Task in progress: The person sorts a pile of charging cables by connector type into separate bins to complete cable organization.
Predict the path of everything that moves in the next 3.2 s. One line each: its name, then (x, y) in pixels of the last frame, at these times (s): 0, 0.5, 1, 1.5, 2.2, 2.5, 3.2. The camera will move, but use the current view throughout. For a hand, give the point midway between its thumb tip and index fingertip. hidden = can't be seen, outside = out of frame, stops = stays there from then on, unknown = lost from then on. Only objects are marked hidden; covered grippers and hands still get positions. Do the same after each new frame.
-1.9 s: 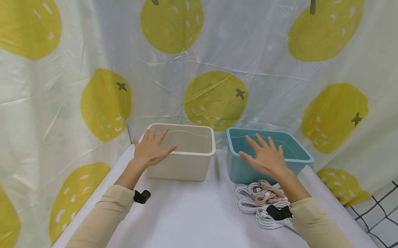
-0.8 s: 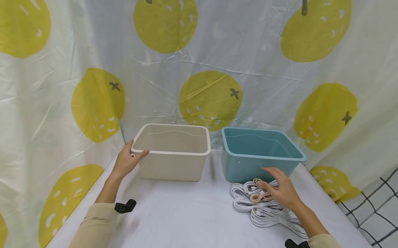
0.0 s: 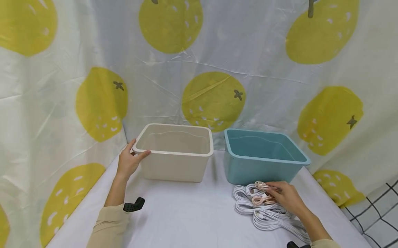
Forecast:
pale pink coiled cable: (265, 187) (266, 182) (250, 160) (240, 146) (220, 139) (213, 136) (198, 135)
right hand: (270, 189) (269, 184) (254, 162) (242, 148) (222, 141) (216, 138) (202, 137)

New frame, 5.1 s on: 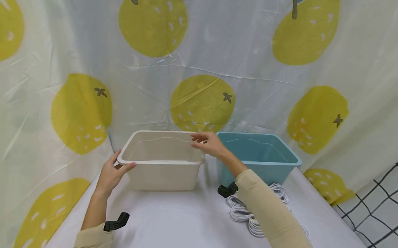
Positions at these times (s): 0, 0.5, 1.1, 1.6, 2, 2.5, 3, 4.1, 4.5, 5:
right hand: (195, 140) (204, 141) (222, 147) (239, 153) (253, 165) (265, 183) (266, 196) (262, 205) (264, 203) (260, 208)

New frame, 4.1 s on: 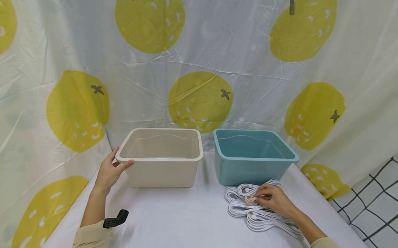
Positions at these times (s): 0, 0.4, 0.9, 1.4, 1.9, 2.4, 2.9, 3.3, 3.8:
pink coiled cable: (253, 200) (254, 200) (253, 201) (252, 197) (248, 186) (238, 175) (223, 156) (211, 147) (189, 142)
right hand: (259, 200) (261, 198) (257, 203) (258, 198) (254, 188) (245, 177) (229, 158) (215, 149) (194, 144)

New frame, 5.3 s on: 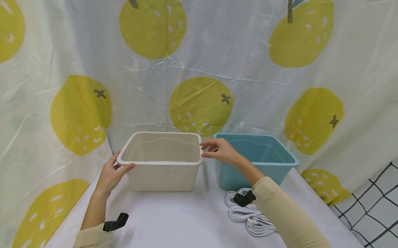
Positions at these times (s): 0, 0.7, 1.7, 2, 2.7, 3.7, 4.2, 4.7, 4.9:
pink coiled cable: (268, 204) (268, 204) (268, 204) (268, 204) (268, 205) (266, 196) (258, 188) (242, 172) (235, 166)
right hand: (205, 151) (224, 158) (263, 183) (272, 190) (277, 204) (273, 196) (267, 189) (252, 174) (245, 167)

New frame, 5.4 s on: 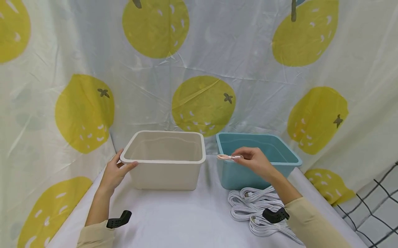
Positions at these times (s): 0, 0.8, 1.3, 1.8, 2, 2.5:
pink coiled cable: (229, 157) (209, 149) (195, 146) (184, 148) hidden hidden
right hand: (237, 158) (216, 150) (203, 147) (192, 145) (193, 145) (199, 145)

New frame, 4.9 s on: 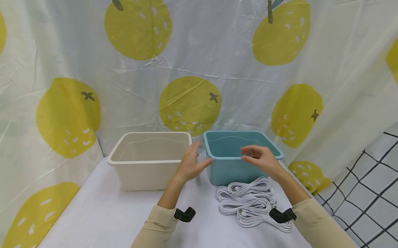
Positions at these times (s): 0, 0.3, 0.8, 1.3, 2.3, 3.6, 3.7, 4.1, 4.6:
white coiled cable: (248, 187) (248, 187) (248, 187) (248, 187) (250, 187) (251, 159) (251, 155) (247, 145) (244, 141)
left hand: (212, 150) (218, 149) (221, 150) stops
right hand: (246, 155) (251, 161) (257, 173) (260, 182) (255, 189) (259, 162) (259, 157) (256, 147) (252, 142)

